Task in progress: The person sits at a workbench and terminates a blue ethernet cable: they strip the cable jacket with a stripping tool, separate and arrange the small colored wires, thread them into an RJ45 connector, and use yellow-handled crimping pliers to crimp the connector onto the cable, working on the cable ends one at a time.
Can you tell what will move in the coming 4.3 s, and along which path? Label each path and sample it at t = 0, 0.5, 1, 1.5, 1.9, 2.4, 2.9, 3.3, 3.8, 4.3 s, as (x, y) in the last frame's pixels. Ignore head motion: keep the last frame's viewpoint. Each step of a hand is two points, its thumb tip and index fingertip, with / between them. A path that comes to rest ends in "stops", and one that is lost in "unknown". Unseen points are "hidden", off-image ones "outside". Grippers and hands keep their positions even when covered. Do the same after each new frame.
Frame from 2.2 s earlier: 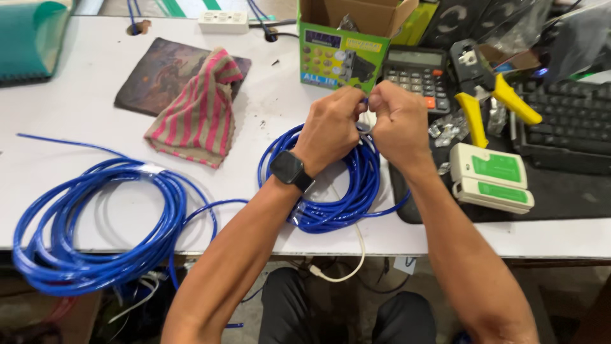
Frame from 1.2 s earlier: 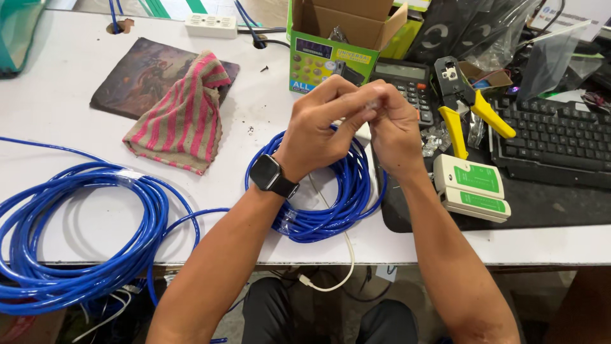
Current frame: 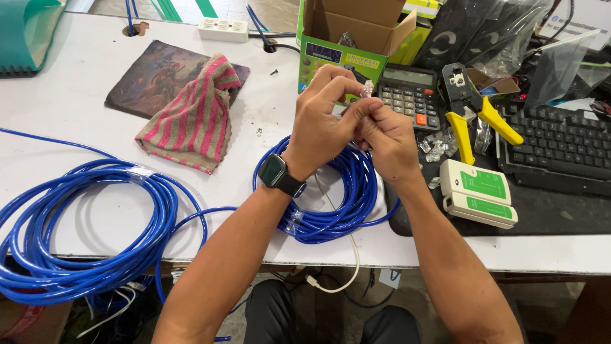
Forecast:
yellow-handled crimping pliers: (470, 108) (470, 108) (470, 108) (474, 111) (474, 114) (412, 126) (392, 144) (396, 145) (393, 145) (398, 146)
left hand: (374, 102)/(361, 92) (370, 98)/(357, 93) (368, 102)/(371, 93) (395, 134)/(392, 130) (379, 111)/(388, 122) (355, 90)/(362, 96) (365, 107)/(373, 102) (372, 111)/(377, 106) (368, 103)/(369, 123) (368, 112)/(365, 118)
right hand: (361, 117)/(351, 120) (362, 114)/(357, 109) (370, 106)/(380, 98) (451, 129)/(490, 97) (449, 140)/(502, 93) (397, 169)/(429, 92) (380, 180)/(394, 116) (386, 179)/(394, 123) (377, 172)/(401, 115) (393, 169)/(394, 119)

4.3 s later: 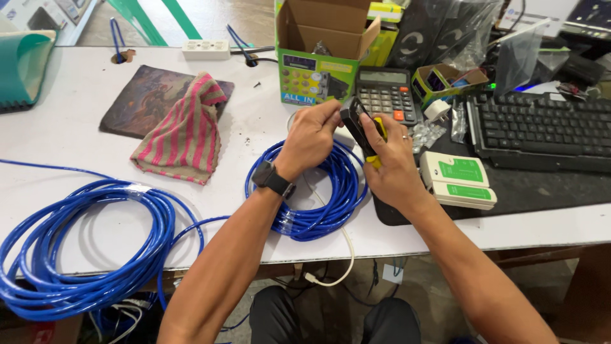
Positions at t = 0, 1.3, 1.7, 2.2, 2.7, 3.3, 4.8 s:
yellow-handled crimping pliers: (369, 140) (364, 140) (362, 141) (366, 132) (371, 135) (372, 134) (383, 126)
left hand: (339, 112)/(338, 117) (333, 105)/(332, 106) (332, 105)/(331, 105) (326, 101)/(325, 108) (330, 102)/(329, 106) (331, 103)/(331, 106) (341, 107)/(348, 99)
right hand: (370, 162)/(363, 115) (356, 158)/(338, 132) (355, 151)/(385, 111) (377, 144)/(390, 100) (371, 144)/(384, 116) (374, 144)/(389, 133) (387, 130)/(406, 102)

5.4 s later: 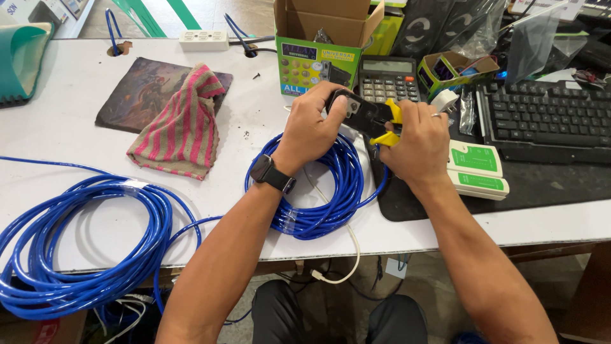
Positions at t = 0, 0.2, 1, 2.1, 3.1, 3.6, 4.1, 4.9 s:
coiled blue ethernet cable: (308, 185) (307, 184) (320, 178) (308, 186) (295, 188) (299, 192) (312, 211) (398, 192)
yellow-handled crimping pliers: (384, 121) (382, 124) (410, 106) (474, 140) (468, 153) stops
left hand: (343, 99)/(347, 94) (345, 98)/(347, 96) (352, 99)/(370, 72) (358, 129)/(370, 122) (334, 101)/(337, 90) (302, 143)/(283, 110) (295, 194)/(270, 162) (394, 156)/(369, 145)
right hand: (387, 131)/(398, 108) (383, 141)/(397, 122) (397, 113)/(432, 75) (448, 169)/(486, 146) (362, 198)/(344, 166) (368, 205)/(345, 183) (392, 228)/(386, 196) (425, 214)/(464, 191)

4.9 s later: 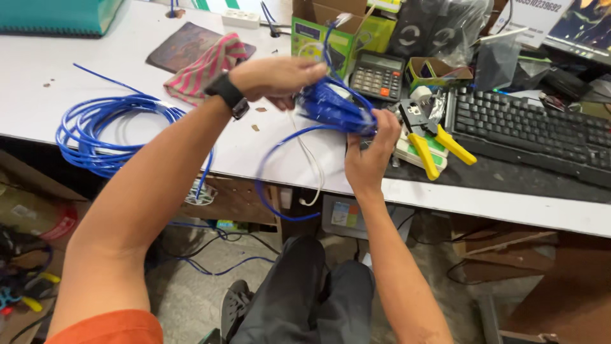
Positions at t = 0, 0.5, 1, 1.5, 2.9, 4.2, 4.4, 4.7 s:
coiled blue ethernet cable: (334, 107) (340, 95) (320, 83) (292, 99) (275, 91) (266, 88) stops
yellow-handled crimping pliers: (425, 132) (425, 132) (425, 132) (425, 132) (425, 132) (426, 119) (422, 56) (360, 30)
left hand: (327, 70)/(323, 76) (318, 82)/(331, 13) (269, 92)/(267, 86) (303, 101)/(310, 98) (314, 45)/(321, 35) (310, 46)/(313, 32) (311, 47)/(316, 30) (304, 40)/(307, 20)
right hand: (354, 132)/(375, 110) (348, 123)/(374, 119) (335, 117)/(354, 118) (303, 135)/(322, 116) (303, 73)/(304, 70) (399, 123)/(432, 99) (391, 59)/(399, 47) (343, 37)/(332, 16)

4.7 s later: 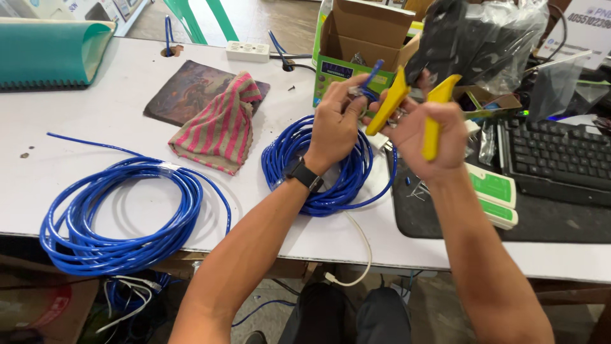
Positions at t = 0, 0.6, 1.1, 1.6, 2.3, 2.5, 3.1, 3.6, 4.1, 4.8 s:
yellow-handled crimping pliers: (426, 81) (414, 94) (408, 101) (397, 115) (392, 121) (392, 121) (392, 123) (394, 135) (393, 135) (453, 159)
left hand: (362, 102)/(366, 78) (375, 107)/(384, 86) (372, 111)/(381, 101) (378, 117)/(384, 107) (383, 123)/(385, 115) (382, 124)/(384, 116) (384, 133)/(388, 118) (368, 136)/(378, 129) (367, 136)/(377, 134) (381, 128)/(384, 124)
right hand: (434, 109)/(412, 79) (429, 107)/(403, 92) (410, 140)/(393, 106) (384, 152)/(385, 121) (393, 147)/(398, 101) (392, 143)/(396, 103) (386, 138)/(395, 114) (395, 143)/(406, 111) (382, 149)/(397, 119) (445, 193)/(461, 145)

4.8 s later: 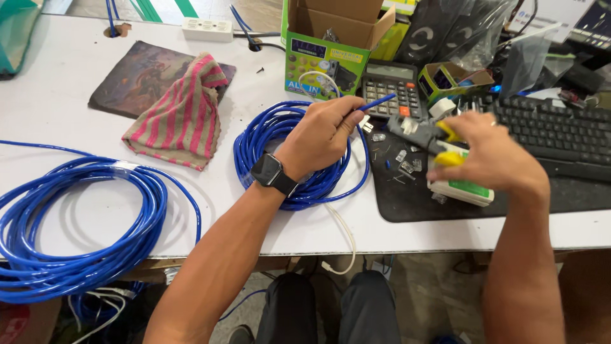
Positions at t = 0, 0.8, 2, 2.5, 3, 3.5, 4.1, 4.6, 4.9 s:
yellow-handled crimping pliers: (436, 141) (396, 176) stops
left hand: (362, 113)/(364, 108) (358, 114)/(361, 114) (360, 113)/(356, 119) (366, 116)/(361, 123) (367, 118)/(370, 119) (368, 111)/(366, 118) (380, 131)/(382, 119) (379, 123)/(372, 115) (385, 118)/(382, 106)
right hand: (428, 178)/(443, 126) (393, 109)/(389, 108) (387, 88)/(380, 93) (386, 83)/(376, 97) (384, 85)/(372, 98) (396, 86)/(380, 93) (396, 85)/(380, 99) (379, 93)/(371, 95) (386, 83)/(377, 91)

